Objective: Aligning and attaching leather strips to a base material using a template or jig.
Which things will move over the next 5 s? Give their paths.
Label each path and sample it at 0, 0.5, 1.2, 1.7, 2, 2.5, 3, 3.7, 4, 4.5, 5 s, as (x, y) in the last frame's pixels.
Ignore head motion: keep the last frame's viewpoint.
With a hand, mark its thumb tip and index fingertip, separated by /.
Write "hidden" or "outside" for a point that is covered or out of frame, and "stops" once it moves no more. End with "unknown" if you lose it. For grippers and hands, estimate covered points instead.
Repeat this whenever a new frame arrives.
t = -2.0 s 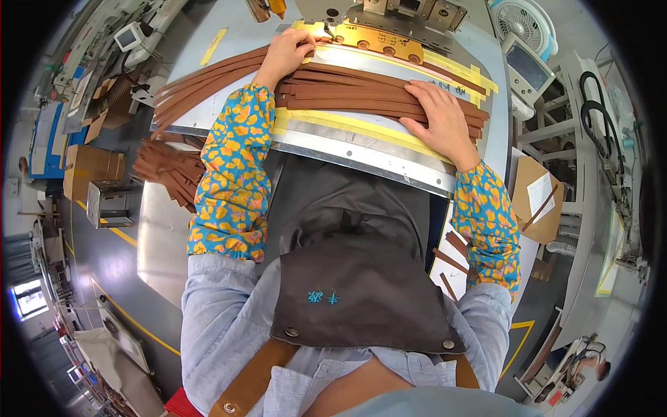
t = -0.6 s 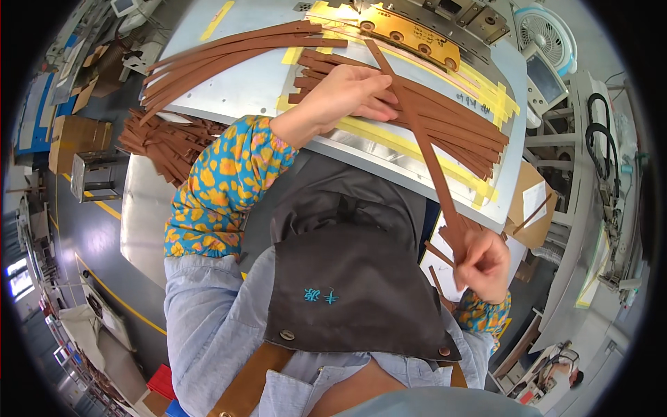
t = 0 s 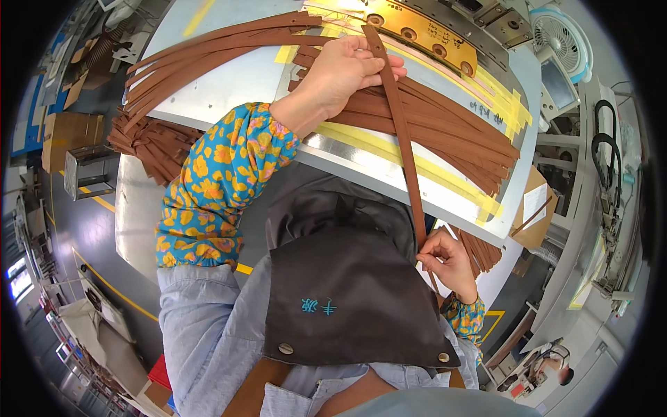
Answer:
brown leather strip: (404, 141) (402, 139) (403, 139) (410, 129) (410, 118) (409, 119) (411, 119) (413, 120) (414, 122) (411, 122) (415, 130)
left hand: (381, 57)/(388, 53) (379, 52)/(388, 55) (374, 41)/(385, 48) (377, 42)/(378, 53) (378, 44)/(375, 56) (375, 48)/(371, 55) (377, 46)/(375, 55) (373, 48)/(375, 55) (374, 47)/(374, 55) (371, 49)/(369, 53) (367, 34)/(373, 48)
right hand: (417, 257)/(425, 254) (414, 255)/(421, 252) (458, 224)/(463, 205) (387, 67)/(385, 49) (389, 64)/(384, 46) (385, 64)/(379, 49) (386, 64)/(379, 48) (385, 64)/(379, 48) (384, 65)/(378, 47) (383, 66)/(377, 49) (381, 60)/(376, 42)

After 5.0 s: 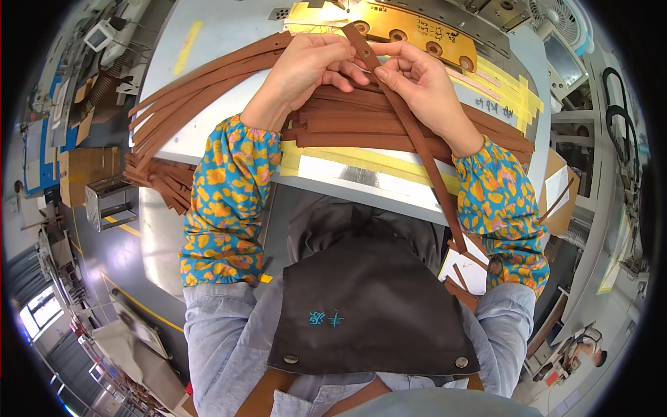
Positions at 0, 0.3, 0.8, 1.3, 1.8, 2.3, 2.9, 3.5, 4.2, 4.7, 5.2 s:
brown leather strip: (420, 142) (392, 146) (236, 54) (219, 54) hidden hidden hidden hidden hidden hidden hidden
brown leather strip: hidden hidden hidden (439, 86) (468, 95) (492, 85) (458, 64) (443, 60) (434, 57) (460, 73) (460, 73)
left hand: (355, 45)/(365, 58) (358, 51)/(350, 59) (285, 56)/(274, 38) (234, 52)/(234, 30) (369, 70)/(364, 62) (326, 39)/(324, 30) (315, 35)/(312, 22) (331, 44)/(338, 26) (325, 42)/(333, 27) (263, 35)/(234, 19) (246, 33)/(220, 22)
right hand: (376, 70)/(367, 52) (366, 80)/(354, 58) (530, 112)/(521, 99) (524, 121)/(522, 112) (533, 114)/(537, 116) (567, 148)/(563, 138) (545, 123)/(543, 117) (528, 92)/(525, 88) (500, 89)/(494, 83) (438, 149)/(444, 100) (418, 128)/(425, 88)

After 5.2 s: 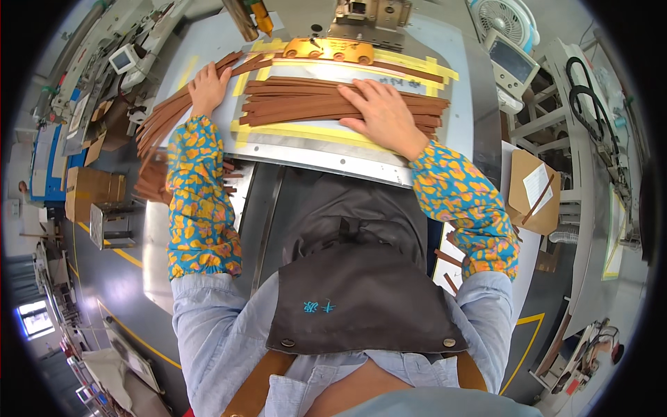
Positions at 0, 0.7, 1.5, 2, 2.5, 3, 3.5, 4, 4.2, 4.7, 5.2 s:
left hand: (229, 70)/(212, 62) (220, 73)/(204, 65) (219, 73)/(203, 66) (235, 71)/(224, 62) (287, 57)/(293, 52) (281, 61)/(279, 60) stops
right hand: (346, 120)/(344, 88) (337, 123)/(336, 89) (333, 123)/(335, 91) (348, 127)/(350, 96) (351, 129)/(355, 99) (352, 120)/(357, 93) (350, 120)/(357, 91) (360, 113)/(366, 86) stops

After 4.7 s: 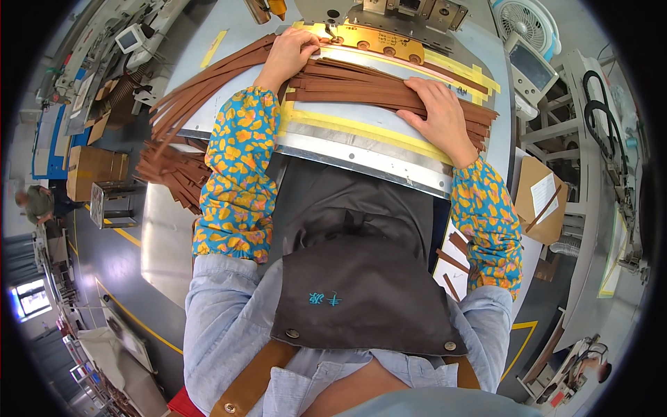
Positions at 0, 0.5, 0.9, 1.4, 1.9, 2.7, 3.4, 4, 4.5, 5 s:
brown leather strip: (406, 62) (406, 62) (406, 62) (406, 62) (406, 62) (423, 71) (228, 56) (229, 87) (224, 93) (224, 93)
brown leather strip: hidden hidden hidden hidden hidden hidden (407, 88) (436, 81) (420, 69) (397, 64)
left hand: (315, 45)/(315, 43) (316, 45)/(314, 42) (317, 46)/(317, 45) (320, 47)/(317, 44) (321, 54)/(313, 49) (282, 49)/(276, 32) (249, 61)/(260, 63) (282, 55)/(277, 50) (326, 56)/(333, 44) (323, 57)/(328, 48)

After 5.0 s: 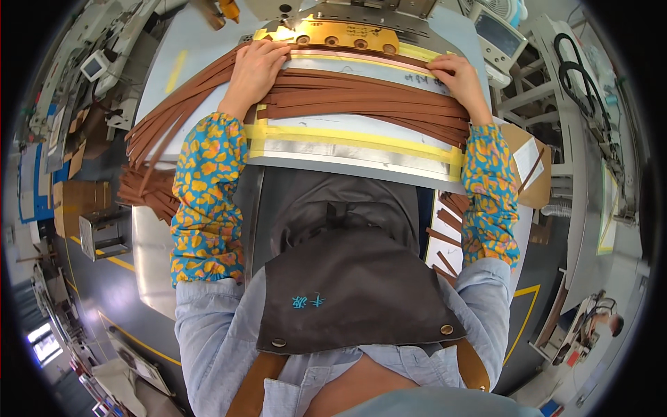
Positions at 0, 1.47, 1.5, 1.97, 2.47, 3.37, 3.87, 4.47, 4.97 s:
brown leather strip: (360, 54) (331, 40) (331, 40) (331, 40) (331, 40) (373, 56) (374, 47) stops
right hand: (438, 69)/(434, 64) (457, 74)/(452, 69) (457, 74)/(452, 69) (457, 74)/(453, 69) (456, 74)/(451, 70) (456, 75)/(449, 72) (429, 76)/(421, 73) (412, 73)/(409, 69) (389, 107)/(385, 73)

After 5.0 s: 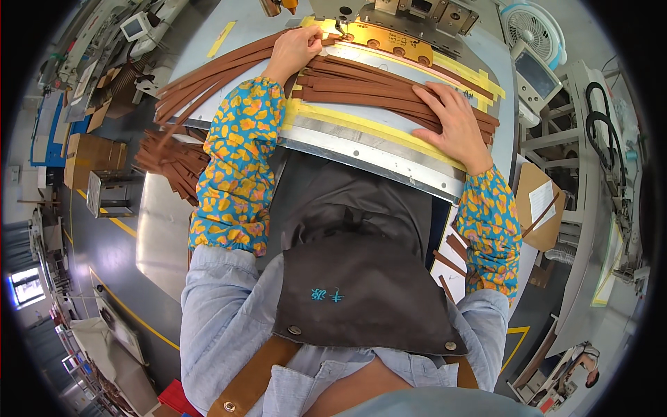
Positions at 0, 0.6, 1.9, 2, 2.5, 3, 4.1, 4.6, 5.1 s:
brown leather strip: (415, 60) (415, 60) (415, 60) (415, 60) (415, 60) (424, 73) (242, 62) hidden hidden
brown leather strip: hidden hidden hidden hidden hidden hidden (435, 107) (435, 80) (428, 73)
left hand: (318, 40)/(317, 38) (320, 40)/(319, 38) (320, 41)/(318, 38) (320, 41)/(318, 38) (315, 38)/(292, 23) (300, 49)/(285, 33) (242, 57)/(240, 72) (338, 60)/(339, 50) (345, 59)/(346, 49)
right hand: (420, 123)/(422, 89) (428, 116)/(430, 86) (429, 114)/(433, 86) (429, 114)/(433, 87) (429, 114)/(435, 85) (498, 110)/(501, 107) (518, 138)/(520, 137) (515, 119)/(515, 120) (500, 103)/(501, 104)

